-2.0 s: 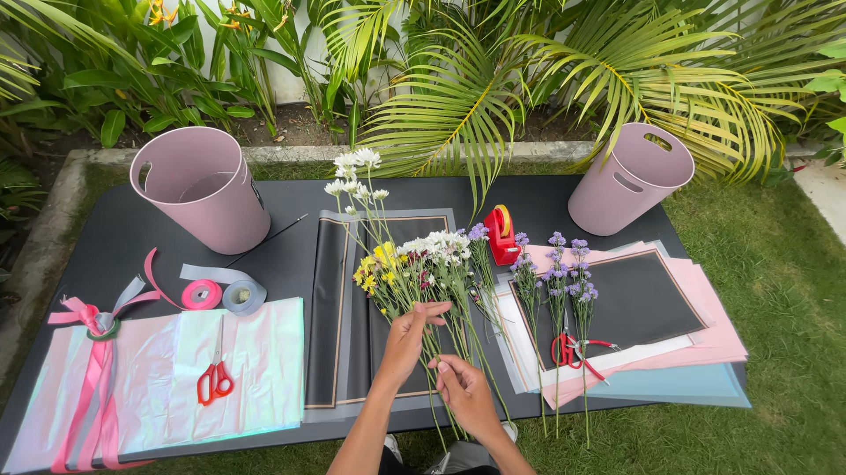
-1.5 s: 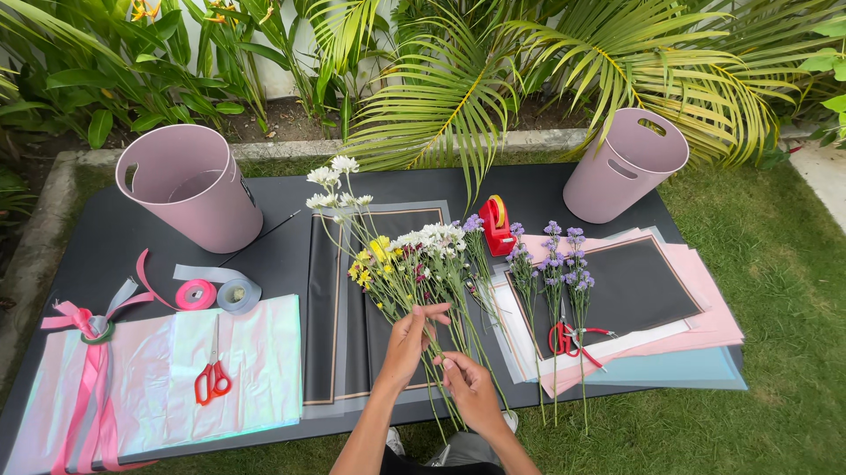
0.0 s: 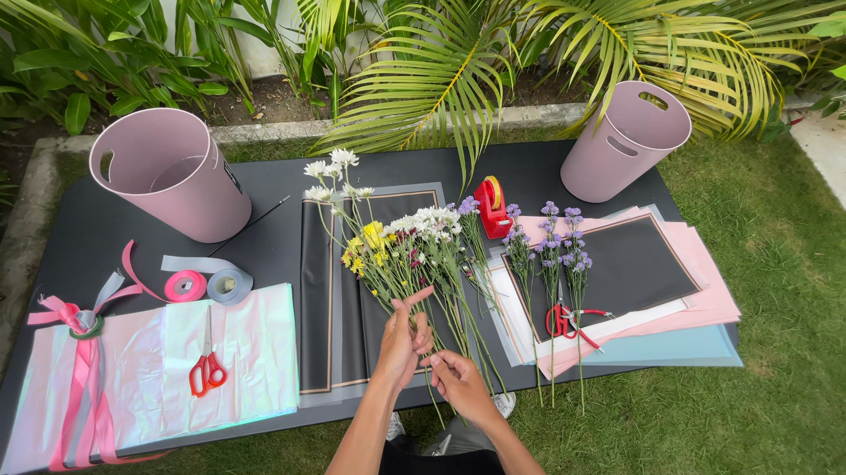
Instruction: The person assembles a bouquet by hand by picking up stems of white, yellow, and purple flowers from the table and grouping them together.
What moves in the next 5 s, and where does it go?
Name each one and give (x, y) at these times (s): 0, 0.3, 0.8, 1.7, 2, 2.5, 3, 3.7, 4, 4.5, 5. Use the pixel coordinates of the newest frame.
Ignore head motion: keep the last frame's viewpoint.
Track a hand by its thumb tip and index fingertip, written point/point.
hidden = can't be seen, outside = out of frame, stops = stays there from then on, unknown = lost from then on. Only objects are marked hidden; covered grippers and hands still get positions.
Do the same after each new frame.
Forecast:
white daisy spray stem: (357, 227) (347, 236) (358, 225) (358, 217) (353, 231) (329, 259) (325, 257) (319, 263) (320, 276) (321, 272) (330, 258)
yellow chrysanthemum stem: (385, 257) (385, 257) (385, 257) (385, 257) (385, 257) (385, 257) (385, 257) (385, 257) (387, 260) (394, 255) (415, 256)
left hand: (400, 298)/(433, 286) (403, 298)/(439, 295) (405, 300)/(432, 283) (383, 292)/(409, 274) (377, 301)/(403, 286) (357, 315)/(386, 302) (353, 315)/(383, 302) (350, 325)/(377, 307) (352, 335)/(379, 319) (353, 332)/(380, 314) (362, 323)/(389, 306)
right hand: (432, 358)/(418, 367) (438, 356)/(428, 370) (439, 355)/(432, 370) (452, 358)/(442, 362) (472, 352)/(467, 352) (435, 354)/(440, 349) (442, 349)/(445, 348) (464, 342)/(462, 327) (422, 352)/(431, 347) (430, 337)/(429, 350) (452, 332)/(439, 335)

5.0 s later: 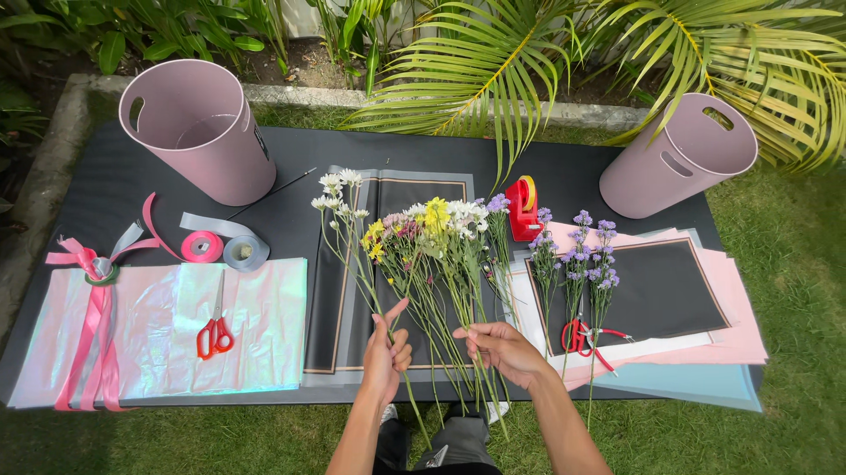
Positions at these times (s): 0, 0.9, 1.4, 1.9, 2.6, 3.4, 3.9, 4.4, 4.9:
white daisy spray stem: (352, 241) (391, 225) (411, 202) (427, 198) (435, 203) (443, 200) (466, 202) stops
yellow chrysanthemum stem: (446, 257) (462, 222) (386, 235) (372, 236) (372, 246) (397, 228) (377, 236) stops
left hand: (377, 314)/(405, 299) (407, 304)/(438, 294) (414, 298)/(459, 294) (413, 302)/(465, 296) (440, 306)/(466, 296) (451, 313)/(470, 301) (451, 310)/(473, 305) (456, 313)/(471, 301) (458, 315)/(476, 306)
right hand: (467, 335)/(453, 336) (488, 341)/(469, 334) (472, 343)/(458, 328) (466, 336)/(457, 331) (461, 346)/(457, 355) (459, 350)/(453, 351) (463, 349)/(459, 358) (463, 342)/(456, 345) (461, 345)/(458, 348)

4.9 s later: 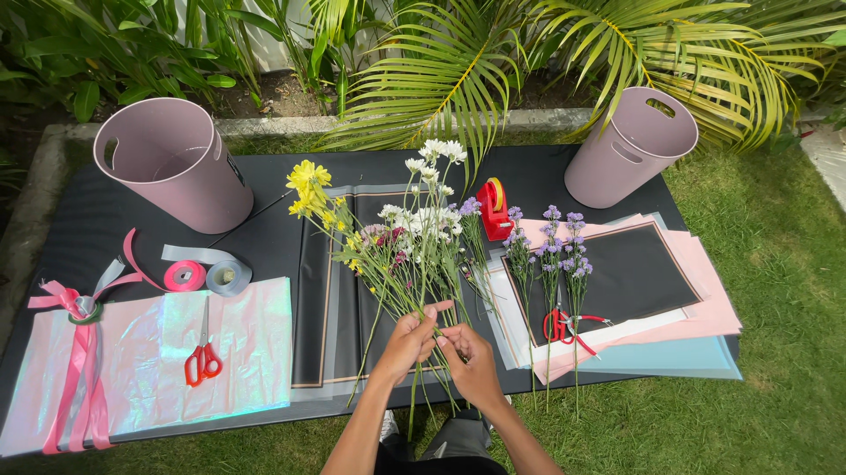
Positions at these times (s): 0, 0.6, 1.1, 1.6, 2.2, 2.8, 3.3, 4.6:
white daisy spray stem: (432, 198) (440, 198) (438, 200) (437, 199) (415, 212) (354, 229) (309, 251) (363, 214)
yellow chrysanthemum stem: (344, 235) (358, 226) (353, 230) (349, 230) (342, 250) (294, 274) (245, 301) (308, 257)
white chrysanthemum stem: hidden hidden hidden hidden hidden (398, 240) (398, 240) (399, 206)
left hand: (434, 310)/(452, 301) (435, 311)/(455, 301) (432, 308)/(453, 300) (429, 305)/(453, 300) (417, 310)/(436, 303) (366, 313)/(391, 310) (328, 334)/(350, 326) (368, 302)/(391, 292)
right hand: (440, 339)/(439, 343) (442, 347)/(440, 350) (444, 346)/(440, 345) (443, 343)/(440, 348) (438, 349)/(432, 346) (461, 338)/(458, 334) (391, 349)/(393, 342) (429, 310)/(424, 308)

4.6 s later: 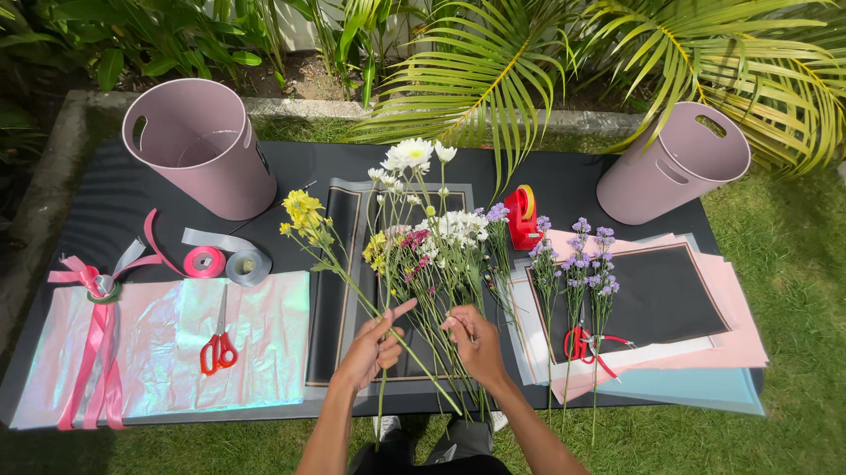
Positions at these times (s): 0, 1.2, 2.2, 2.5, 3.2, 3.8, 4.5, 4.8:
white daisy spray stem: (393, 218) (456, 212) (482, 220) (475, 220) (488, 225) (495, 228) stops
yellow chrysanthemum stem: (333, 259) (363, 234) (378, 230) (374, 227) (383, 230) (396, 249) (397, 227) (403, 232)
white chrysanthemum stem: (428, 211) (328, 250) (345, 244) (354, 239) (346, 252) (343, 256) (355, 244) (363, 235)
left hand: (392, 311)/(414, 300) (428, 325)/(452, 314) (439, 331)/(460, 320) (435, 325)/(456, 316) (441, 334)/(465, 329) (443, 331)/(467, 331) (443, 333)/(465, 327) (442, 338)/(470, 336)
right hand: (451, 322)/(446, 319) (437, 352)/(433, 358) (440, 350)/(430, 350) (439, 354)/(433, 342) (444, 358)/(433, 353) (447, 362)/(440, 357) (446, 361)/(439, 355) (444, 364)/(437, 368)

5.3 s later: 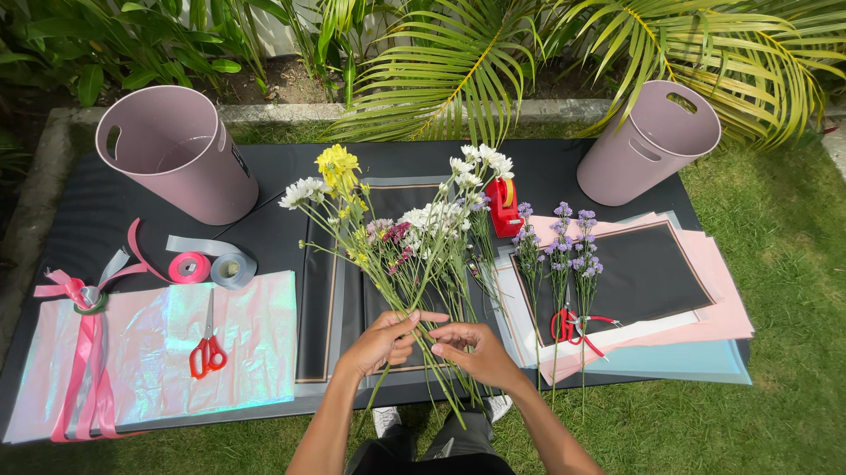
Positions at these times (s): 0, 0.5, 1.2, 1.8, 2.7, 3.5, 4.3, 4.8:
white daisy spray stem: (464, 208) (433, 218) (368, 228) (381, 209) (417, 186) (477, 206) (490, 209) (503, 215)
yellow chrysanthemum stem: (358, 218) (329, 224) (274, 255) (290, 235) (354, 228) (370, 222) (373, 199) (382, 197)
white chrysanthemum stem: (337, 232) (310, 240) (261, 272) (276, 250) (330, 238) (348, 231) (356, 217) (362, 215)
magenta chrysanthemum stem: (404, 252) (404, 252) (409, 255) (426, 254) (445, 192) (334, 250) (352, 219) (406, 197)
left hand: (420, 315)/(445, 316) (396, 316)/(418, 318) (361, 326)/(382, 322) (373, 309)/(394, 300) (413, 311)/(435, 294) (433, 325)/(452, 305) (440, 324)/(463, 320) (443, 328)/(469, 327)
right hand: (433, 347)/(426, 338) (451, 325)/(447, 321) (446, 344)/(446, 340) (479, 326)/(474, 319) (450, 323)/(439, 318) (442, 329)/(430, 332) (438, 333)/(428, 335) (435, 343)/(422, 322)

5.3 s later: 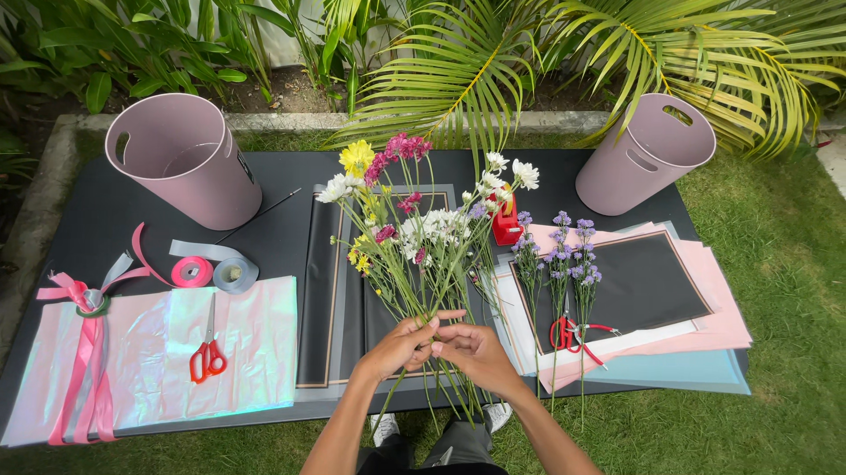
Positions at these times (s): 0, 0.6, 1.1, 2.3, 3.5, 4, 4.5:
white daisy spray stem: (486, 215) (491, 219) (493, 215) (496, 235) (532, 239) (534, 236) (519, 219)
yellow chrysanthemum stem: (373, 208) (351, 227) (352, 213) (400, 211) (437, 196) (451, 190) (442, 191)
white chrysanthemum stem: (360, 224) (340, 252) (344, 239) (377, 245) (407, 216) (415, 205) (405, 212)
magenta chrysanthemum stem: (408, 205) (413, 208) (439, 204) (409, 234) (427, 208) (435, 199) (423, 201)
left hand: (439, 320)/(463, 312) (441, 318)/(464, 316) (440, 313)/(461, 315) (453, 351)/(464, 354) (454, 324)/(449, 339) (443, 318)/(452, 316) (454, 319)/(466, 312)
right hand: (433, 349)/(426, 334) (436, 340)/(425, 325) (435, 331)/(423, 321) (448, 338)/(433, 333) (440, 312)/(431, 302) (437, 304)/(445, 320) (441, 305)/(438, 316)

